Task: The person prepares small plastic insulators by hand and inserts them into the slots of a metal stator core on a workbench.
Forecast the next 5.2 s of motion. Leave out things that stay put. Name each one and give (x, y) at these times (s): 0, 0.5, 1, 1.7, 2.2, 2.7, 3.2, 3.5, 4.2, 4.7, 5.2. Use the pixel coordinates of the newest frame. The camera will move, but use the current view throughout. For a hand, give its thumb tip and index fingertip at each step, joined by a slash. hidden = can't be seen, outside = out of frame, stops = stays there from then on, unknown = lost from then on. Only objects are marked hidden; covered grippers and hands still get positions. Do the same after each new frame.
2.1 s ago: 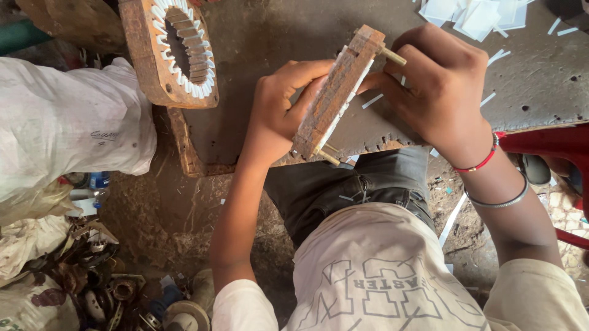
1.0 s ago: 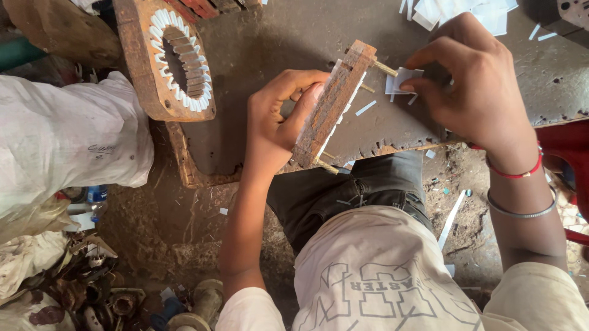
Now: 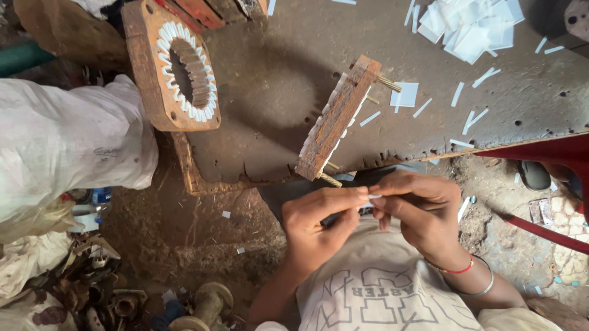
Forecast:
rusty stator core with long brass bolts: (338, 118) (338, 118) (340, 118) (345, 118) (347, 118) (357, 98) (355, 98) (355, 98) (355, 98) (354, 94) (355, 87)
white plastic insulator square: (373, 197) (365, 199) (384, 167) hidden hidden hidden hidden hidden hidden hidden hidden
white plastic insulator square: (404, 95) (404, 95) (404, 95) (404, 95) (404, 95) (403, 99) (400, 171) (380, 187) (382, 155) hidden hidden
left hand: (360, 201)/(361, 190) (355, 211)/(349, 202) (313, 136)/(316, 127) (314, 131)/(320, 88) (314, 133)/(327, 103) (369, 118)/(360, 94) (337, 170)/(319, 149) (362, 191)/(363, 183) (356, 188)/(333, 174) (337, 84)/(335, 59) (327, 68)/(337, 52)
right hand: (383, 200)/(378, 192) (375, 209)/(378, 192) (386, 177)/(399, 157) (346, 147)/(351, 139) (365, 135)/(367, 132) (410, 114)/(412, 92) (408, 180)/(407, 176) (385, 193)/(385, 187) (387, 161)/(394, 149) (382, 98)/(375, 97) (380, 82)/(398, 83)

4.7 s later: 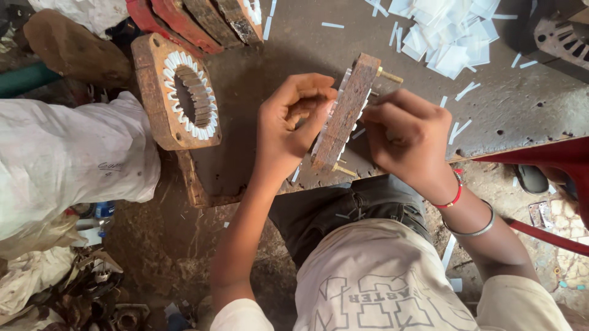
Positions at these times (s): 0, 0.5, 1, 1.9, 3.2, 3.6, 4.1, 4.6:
white plastic insulator square: hidden hidden hidden (429, 153) (373, 197) (354, 121) hidden hidden
left hand: (331, 103)/(328, 80) (320, 90)/(329, 74) (324, 98)/(328, 87) (327, 203)/(323, 197) (374, 201)/(361, 197) (282, 179)/(287, 130) (276, 163)/(299, 102) (291, 162)/(306, 101)
right hand: (373, 115)/(367, 115) (371, 99)/(388, 100) (456, 98)/(449, 83) (427, 159)/(436, 157) (383, 205)/(386, 188) (370, 123)/(366, 120) (370, 116)/(367, 112) (363, 121)/(371, 123)

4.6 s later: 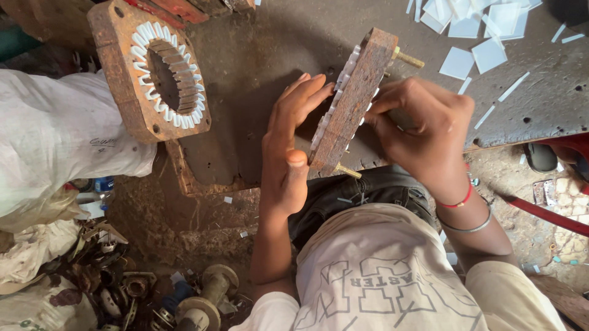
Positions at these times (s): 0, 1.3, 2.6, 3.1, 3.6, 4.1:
white plastic insulator square: (456, 63) (380, 185) (357, 117) hidden hidden hidden
white plastic insulator square: (489, 55) (489, 55) (489, 55) (489, 55) (489, 55) (418, 151)
left hand: (292, 162)/(312, 85) (367, 193)/(364, 181) (294, 180)/(283, 141) (324, 178)/(309, 94) (331, 176)/(317, 97) (306, 207)/(301, 192)
right hand: (375, 111)/(386, 114) (394, 193)/(399, 185) (374, 128)/(377, 122) (363, 123)/(380, 114) (408, 114)/(418, 104) (417, 163)/(426, 151)

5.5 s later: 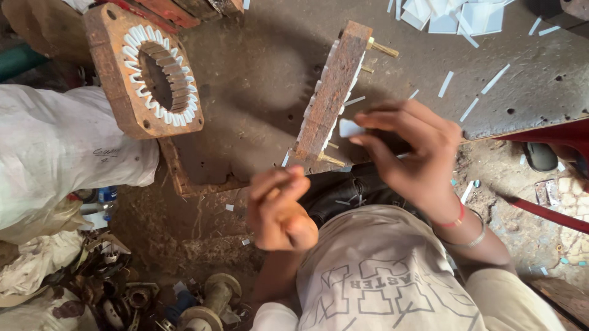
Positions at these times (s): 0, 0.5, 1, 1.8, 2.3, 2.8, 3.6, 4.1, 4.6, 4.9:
rusty stator core with long brass bolts: (333, 96) (330, 91) (330, 94) (312, 26) outside outside stops
rusty stator core with empty slots: hidden hidden hidden hidden outside hidden hidden (343, 119) (312, 134) (315, 136)
white plastic insulator square: (351, 128) (335, 128) hidden hidden hidden hidden hidden hidden hidden hidden
left hand: (301, 214)/(300, 174) (308, 174)/(293, 111) (318, 172)/(299, 103) (304, 150)/(275, 87) (315, 146)/(288, 85) (329, 145)/(303, 89) (349, 152)/(329, 111) (329, 173)/(305, 136) (301, 191)/(270, 152) (302, 192)/(275, 163)
right hand: (360, 141)/(366, 127) (345, 122)/(344, 121) (341, 112)/(364, 109) outside outside outside outside (449, 84)/(443, 64) (455, 99)/(450, 74) (459, 100)/(462, 68)

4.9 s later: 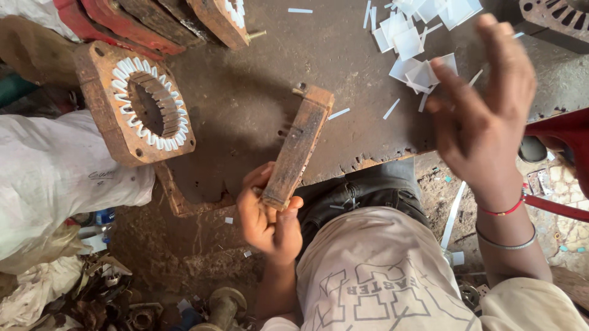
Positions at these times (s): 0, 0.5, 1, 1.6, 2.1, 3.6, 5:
rusty stator core with empty slots: (298, 147) (309, 124) (304, 122) (304, 122) (304, 122) (306, 122) (311, 130)
white plastic insulator square: (444, 67) (453, 118) (367, 207) (358, 210) (317, 148) hidden hidden
left hand: (292, 202)/(263, 175) (310, 185)/(277, 153) (344, 211)/(338, 202) (362, 218)/(349, 209) (292, 211)/(256, 173) (323, 165)/(281, 133) (307, 191)/(281, 156)
right hand: (435, 101)/(434, 72) (437, 149)/(460, 116) (381, 202)/(386, 192) (377, 212)/(368, 202) (334, 147)/(331, 143) (324, 132)/(348, 131) (429, 114)/(438, 99)

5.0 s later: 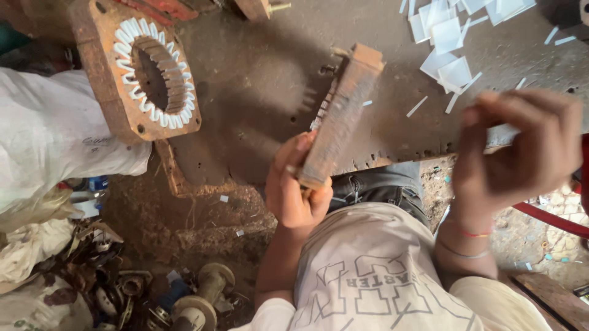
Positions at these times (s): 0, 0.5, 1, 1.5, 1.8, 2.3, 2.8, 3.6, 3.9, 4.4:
rusty stator core with empty slots: (341, 117) (335, 108) (335, 108) (335, 108) (335, 108) (332, 108) (330, 100) (327, 100) (331, 104) (335, 103)
white plastic insulator square: (455, 74) (457, 94) (366, 195) (373, 209) (365, 205) (334, 140) (338, 134) hidden hidden hidden
left hand: (325, 180)/(302, 141) (302, 201)/(277, 180) (349, 199)/(347, 184) (378, 229)/(373, 214) (365, 213)/(353, 208) (302, 179)/(285, 141) (321, 158)/(299, 125) (322, 158)/(295, 125) (324, 157)/(301, 127) (324, 156)/(303, 126)
right hand: (462, 113)/(475, 98) (482, 110)/(498, 110) (379, 202)/(377, 182) (390, 206)/(386, 201) (373, 218)/(368, 198) (347, 144)/(346, 136) (337, 145)/(356, 133) (341, 136)/(363, 146) (340, 135)/(373, 144) (343, 140)/(374, 146)

